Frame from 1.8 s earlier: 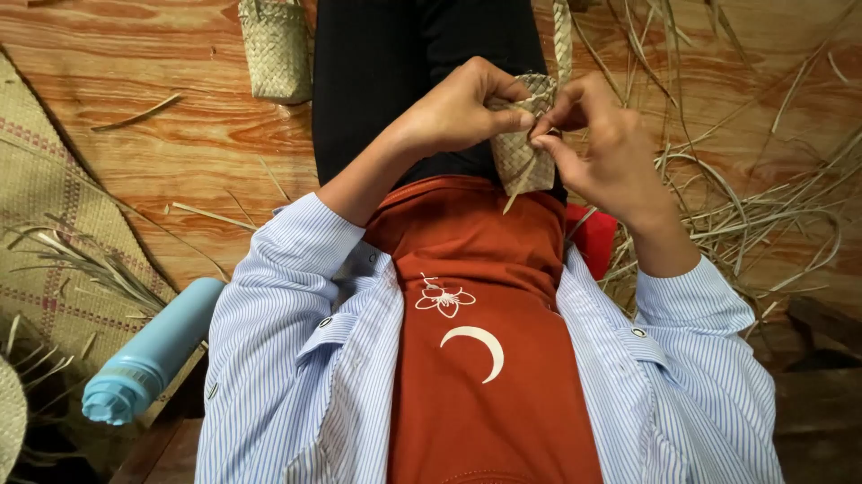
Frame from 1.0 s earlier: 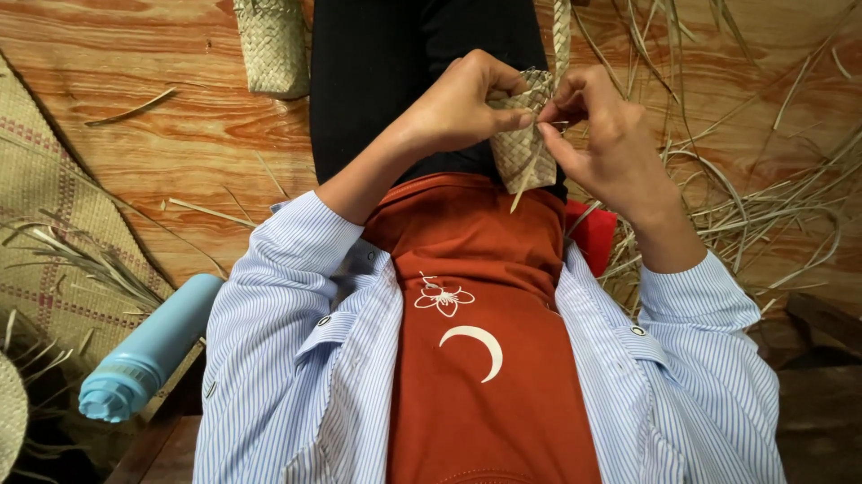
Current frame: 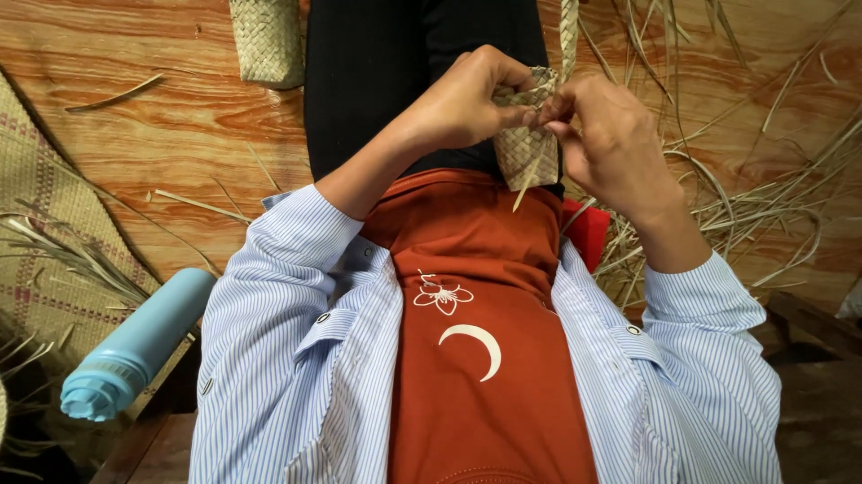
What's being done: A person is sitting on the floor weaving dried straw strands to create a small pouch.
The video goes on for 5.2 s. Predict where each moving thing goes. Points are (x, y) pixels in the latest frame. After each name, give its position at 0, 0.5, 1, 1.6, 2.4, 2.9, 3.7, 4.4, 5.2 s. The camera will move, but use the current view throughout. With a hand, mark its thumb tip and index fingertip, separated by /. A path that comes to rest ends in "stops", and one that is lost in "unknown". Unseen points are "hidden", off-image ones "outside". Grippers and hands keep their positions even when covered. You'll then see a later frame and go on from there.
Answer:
small woven straw pouch: (527, 141) (527, 142) (533, 133) (538, 136) (534, 137) (532, 140) (545, 145) (532, 135) (530, 136)
pink-handled weaving tool: hidden hidden (405, 96) (434, 95) (426, 147) (417, 149) hidden hidden hidden
left hand: (527, 123)/(517, 118) (523, 123)/(519, 118) (510, 100)/(516, 55) (520, 138)/(538, 124) (496, 168)/(519, 165) (488, 177)/(506, 178) (475, 140)/(492, 131) (513, 132)/(512, 132) (512, 140)/(509, 139)
right hand: (559, 119)/(559, 106) (545, 125)/(568, 82) (559, 85)/(537, 96) (561, 113)/(561, 104) (549, 108)/(539, 123) (553, 131)/(545, 130) (560, 126)/(575, 71) (555, 140)/(554, 83) (540, 143)/(544, 93)

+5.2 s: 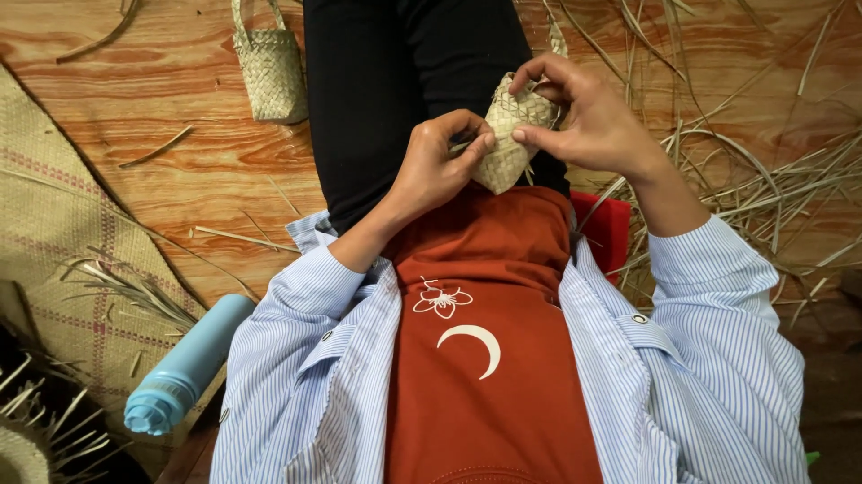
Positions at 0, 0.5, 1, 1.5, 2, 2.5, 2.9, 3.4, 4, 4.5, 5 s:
small woven straw pouch: (509, 134) (511, 132) (498, 121) (501, 132) (501, 134) (496, 134) (491, 127) stops
pink-handled weaving tool: hidden (386, 149) (382, 138) (378, 126) hidden hidden hidden hidden hidden hidden hidden
left hand: (491, 141)/(489, 140) (476, 154)/(495, 140) (481, 125)/(490, 143) (472, 114)/(497, 99) (491, 124)/(483, 125) (486, 122)/(475, 133) (471, 127)/(461, 137) (472, 131)/(463, 141) (485, 130)/(473, 143) (486, 114)/(472, 120) (479, 110)/(466, 118)
right hand: (521, 139)/(514, 92) (520, 123)/(507, 98) (518, 136)/(526, 120) (503, 119)/(502, 122) (518, 134)/(508, 97) (510, 135)/(511, 124) (507, 136)/(513, 126) (499, 137)/(508, 124) (497, 130)/(513, 119) (498, 128)/(510, 105) (501, 127)/(504, 108)

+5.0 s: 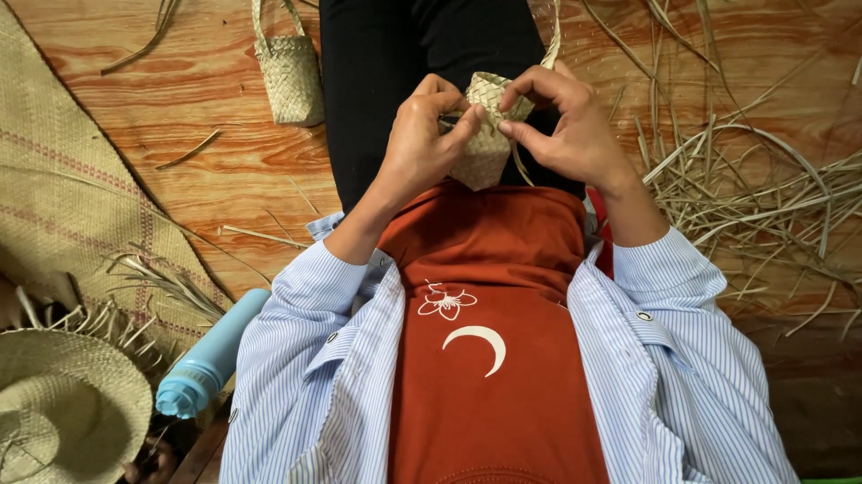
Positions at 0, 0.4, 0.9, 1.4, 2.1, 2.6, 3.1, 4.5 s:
small woven straw pouch: (489, 133) (488, 134) (490, 133) (495, 130) (489, 135) (490, 136) (487, 138) (472, 123)
left hand: (479, 112)/(467, 121) (480, 119)/(466, 128) (433, 92)/(432, 90) (443, 133)/(462, 110) (463, 147)/(460, 147) (461, 151)/(458, 148) (468, 153)/(466, 149) (478, 179)/(477, 176)
right hand: (503, 129)/(504, 109) (497, 133)/(498, 108) (504, 117)/(516, 71) (510, 107)/(508, 74) (504, 120)/(494, 91) (502, 124)/(495, 95) (497, 128)/(487, 100) (501, 113)/(505, 98)

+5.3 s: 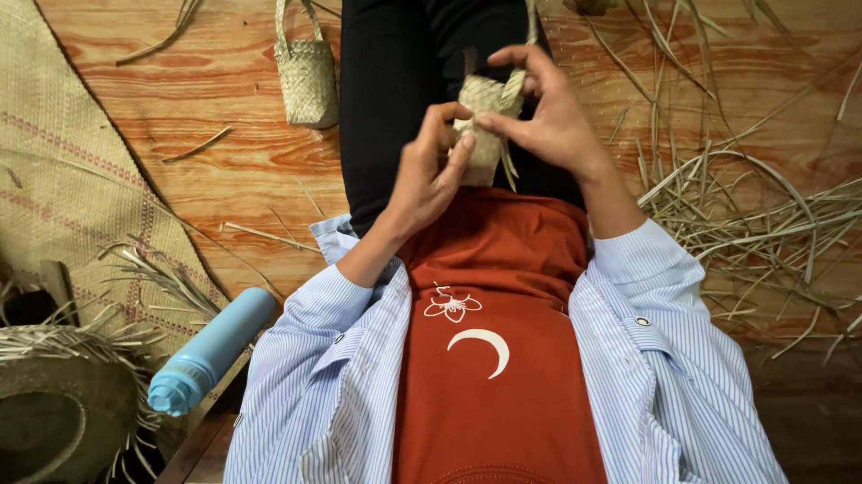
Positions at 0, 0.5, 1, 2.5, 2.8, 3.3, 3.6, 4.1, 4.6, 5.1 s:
small woven straw pouch: (485, 130) (496, 149) (492, 146) (485, 147) (485, 145) (481, 144) (485, 142) (486, 142) (481, 142) (490, 141)
left hand: (470, 142)/(468, 116) (479, 140)/(492, 91) (480, 142)/(479, 128) (479, 169)/(470, 167) (475, 168)/(478, 158) (481, 166)/(479, 153) (482, 156)/(481, 155) (482, 158)/(484, 153) (479, 151)/(478, 150) (489, 144)/(477, 141)
right hand: (486, 128)/(493, 61) (506, 144)/(502, 92) (520, 132)/(505, 131) (508, 143)/(495, 140) (519, 142)/(507, 140) (499, 167)/(508, 165) (508, 164)/(507, 174) (502, 162)/(512, 175) (496, 161)/(501, 163) (507, 173)/(520, 162)

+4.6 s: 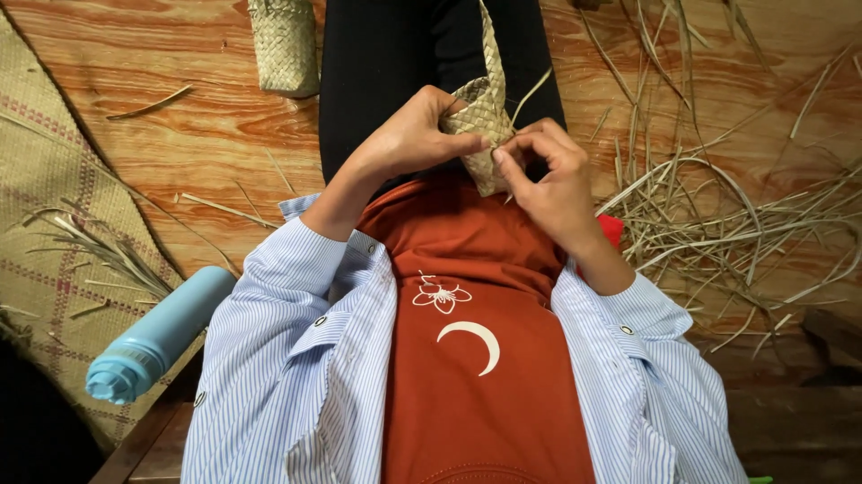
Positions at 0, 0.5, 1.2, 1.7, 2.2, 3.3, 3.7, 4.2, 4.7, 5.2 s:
small woven straw pouch: (485, 134) (494, 135) (513, 148) (521, 99) (521, 110) (492, 123) (497, 117) (502, 124) (514, 120) (512, 120)
left hand: (482, 144)/(480, 143) (493, 137)/(479, 133) (549, 109)/(551, 94) (489, 99)/(482, 81) (488, 145)/(515, 92) (460, 151)/(480, 144) (480, 137)/(487, 140) (489, 153)/(492, 136) (502, 151)/(507, 148) (504, 154)/(510, 142)
right hand: (499, 156)/(504, 159) (508, 170)/(521, 160) (536, 189)/(529, 180) (553, 103)/(555, 89) (540, 121)/(539, 111) (515, 139)/(522, 140) (522, 140)/(528, 144) (574, 97)/(574, 116) (595, 53)/(595, 58) (549, 115)/(551, 104)

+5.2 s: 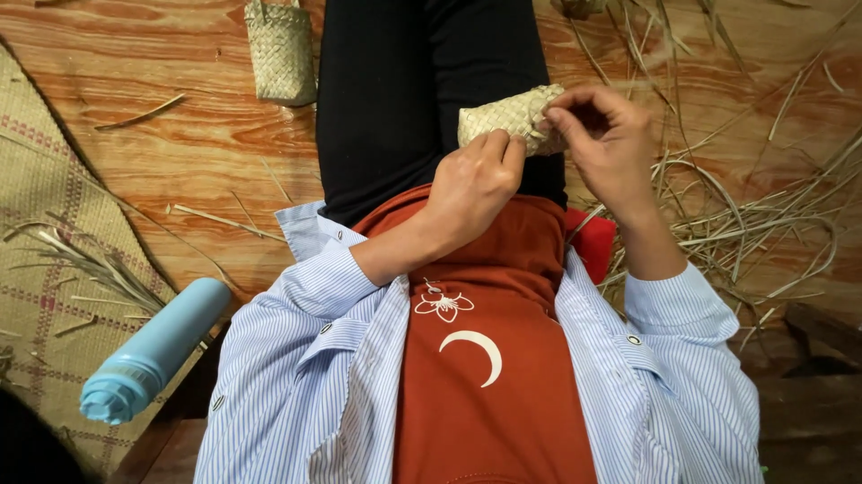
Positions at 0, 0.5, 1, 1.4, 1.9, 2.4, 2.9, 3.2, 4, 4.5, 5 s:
small woven straw pouch: (513, 120) (509, 119) (506, 119) (510, 119) (511, 120) (517, 122) (520, 117) (521, 127) (528, 144) (526, 148) (519, 148)
pink-handled weaving tool: hidden hidden hidden hidden hidden (391, 174) (416, 138) (428, 132) (417, 153) (407, 160) (410, 170)
left hand: (505, 153)/(511, 142) (508, 148)/(511, 136) (503, 150)/(506, 136) (501, 153)/(502, 141) (494, 143)/(500, 143) (471, 137)/(476, 128) (499, 143)/(509, 124) (515, 150)/(516, 140) (499, 186)/(517, 173) (493, 188)/(501, 179) (493, 200)/(505, 191)
right hand: (549, 115)/(552, 104) (542, 112)/(547, 90) (542, 119)/(551, 90) (535, 121)/(544, 104) (535, 125)/(532, 120) (539, 126)/(540, 119) (530, 128)/(567, 67) (532, 143)/(544, 77) (542, 147)/(536, 135) (542, 148)/(535, 141) (538, 156)/(531, 141)

